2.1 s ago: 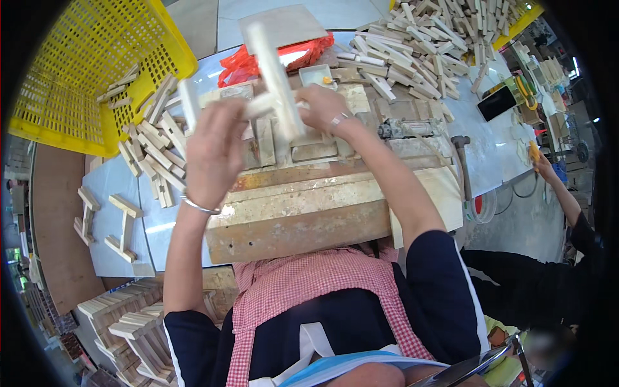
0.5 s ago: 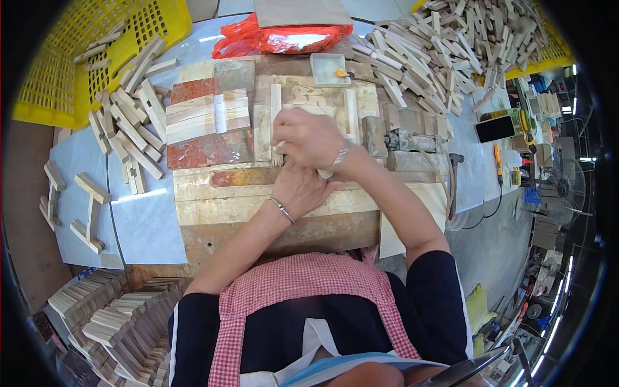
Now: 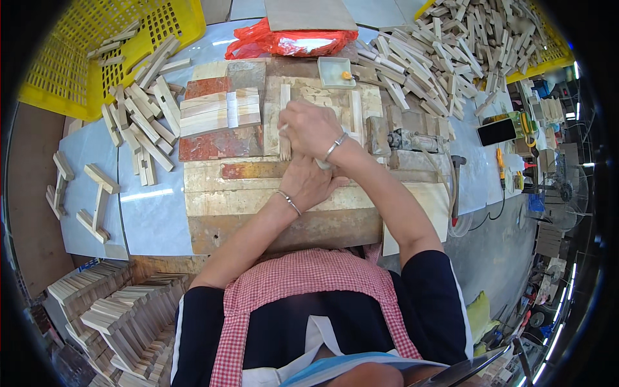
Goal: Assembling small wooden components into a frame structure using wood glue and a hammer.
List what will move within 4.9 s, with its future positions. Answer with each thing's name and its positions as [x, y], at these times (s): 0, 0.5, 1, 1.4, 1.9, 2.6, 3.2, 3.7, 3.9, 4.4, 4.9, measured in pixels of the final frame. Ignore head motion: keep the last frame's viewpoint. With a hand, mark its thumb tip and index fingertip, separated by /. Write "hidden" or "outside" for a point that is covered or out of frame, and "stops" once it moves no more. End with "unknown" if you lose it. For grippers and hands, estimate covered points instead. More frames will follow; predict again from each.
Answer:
H-shaped wooden frame: [321, 130] [321, 130] [321, 130] [321, 130] [321, 130] [299, 107] [98, 203] stops
white cloth glove rag: [304, 144] [413, 200] stops
claw hammer: [457, 178] [457, 178] [459, 173] [418, 142] [377, 147] [456, 161] [456, 165] [456, 170] stops
notched wooden side rail: hidden hidden hidden hidden hidden hidden hidden [213, 102] [217, 109] [293, 108] [280, 113]
left hand: [346, 183]/[331, 150] [342, 176]/[329, 133] [342, 179]/[335, 136] [341, 177]/[332, 135] [343, 178]/[336, 136] [310, 118]/[300, 105] [106, 196]/[99, 196] [105, 200]/[98, 198] [103, 201]/[95, 196] [138, 134]/[134, 116] [282, 144]/[284, 123]
right hand: [286, 134]/[287, 131] [421, 193]/[426, 184] [454, 186]/[459, 182] [419, 168]/[427, 149] [384, 172]/[391, 150] [455, 175]/[460, 167] [436, 122]/[435, 110] [213, 136]/[206, 125] [208, 145]/[204, 139] [289, 88]/[290, 74] [281, 103]/[285, 88]

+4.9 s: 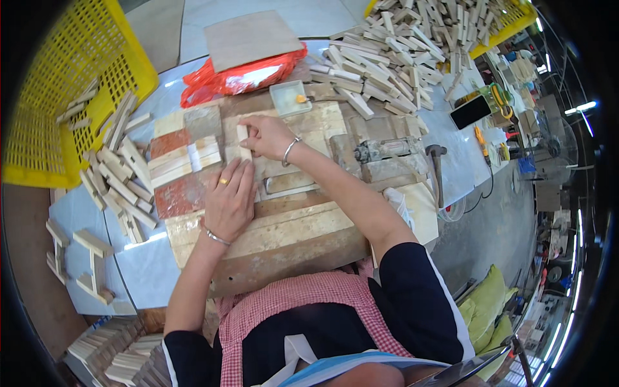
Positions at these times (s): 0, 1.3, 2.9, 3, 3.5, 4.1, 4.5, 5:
white cloth glove rag: [397, 203] [397, 203] [397, 203] [397, 203] [397, 203] [397, 203] [397, 211] [328, 164]
notched wooden side rail: hidden hidden [316, 137] [334, 142] [331, 144] [324, 145] stops
left hand: [253, 184]/[251, 164] [246, 184]/[251, 162] [320, 205]/[306, 165] [319, 205]/[305, 164] [328, 209]/[329, 172] [329, 211]/[333, 175] [322, 209]/[328, 175] [317, 207]/[302, 166]
right hand: [246, 140]/[248, 122] [315, 165]/[308, 158] [278, 100]/[278, 82] [313, 114]/[316, 99] [317, 120]/[322, 113] [346, 135]/[346, 125] [398, 200]/[402, 185] [331, 170]/[332, 157]

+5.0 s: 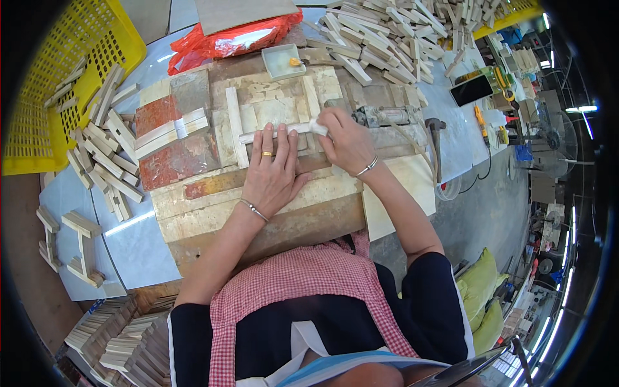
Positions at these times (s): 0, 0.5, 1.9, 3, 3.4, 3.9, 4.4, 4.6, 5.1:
white cloth glove rag: [318, 128] [256, 148] [390, 177] [263, 102] [355, 104] [379, 135] [332, 136] [345, 89] [245, 104]
notched wooden side rail: [236, 127] [236, 127] [241, 115] [231, 125] [231, 125] [231, 125] [185, 75] [93, 93] [78, 277]
wooden crossbar: [279, 132] hidden [283, 125] [279, 130] [278, 131] [278, 131] [239, 55] [96, 77] [76, 244]
notched wooden side rail: [312, 106] [312, 106] [321, 112] [311, 111] [311, 111] [311, 111] [292, 37] [103, 48] [71, 220]
left hand: [307, 175]/[291, 132] [308, 178]/[293, 157] [288, 127]/[290, 115] [306, 179]/[289, 150] [286, 143]/[285, 125] [288, 149]/[285, 125] [223, 73]/[219, 61] [93, 114]/[95, 101] [81, 249]/[73, 246]
right hand: [322, 136]/[323, 122] [244, 139]/[243, 134] [384, 181]/[390, 167] [240, 128]/[234, 122] [358, 108]/[361, 97] [379, 138]/[382, 124] [335, 140]/[334, 130] [316, 108]/[314, 101] [262, 105]/[261, 94]

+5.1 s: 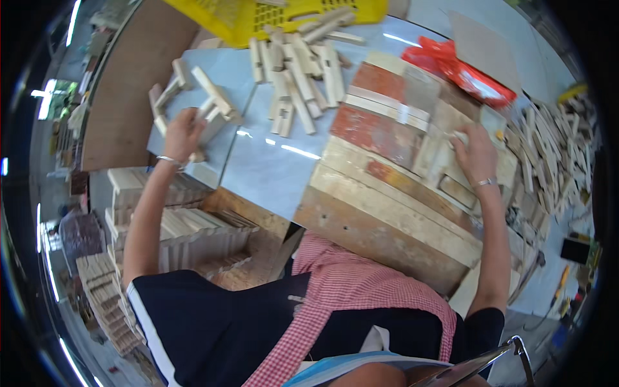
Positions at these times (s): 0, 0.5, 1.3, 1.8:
white cloth glove rag: [461, 138] [511, 260] [508, 278] [508, 278]
wooden crossbar: [200, 114] [189, 121] [205, 120] [205, 120]
notched wooden side rail: [215, 93] [202, 104] [222, 100] [222, 100]
notched wooden side rail: [388, 102] [388, 102] [380, 103] [440, 133]
left hand: [202, 122]/[195, 114] [195, 127]/[188, 121] [202, 76]/[199, 58] [388, 135]/[397, 113]
right hand: [454, 142]/[459, 133] [505, 258]/[512, 255] [355, 112]/[357, 110] [445, 111]/[447, 96]

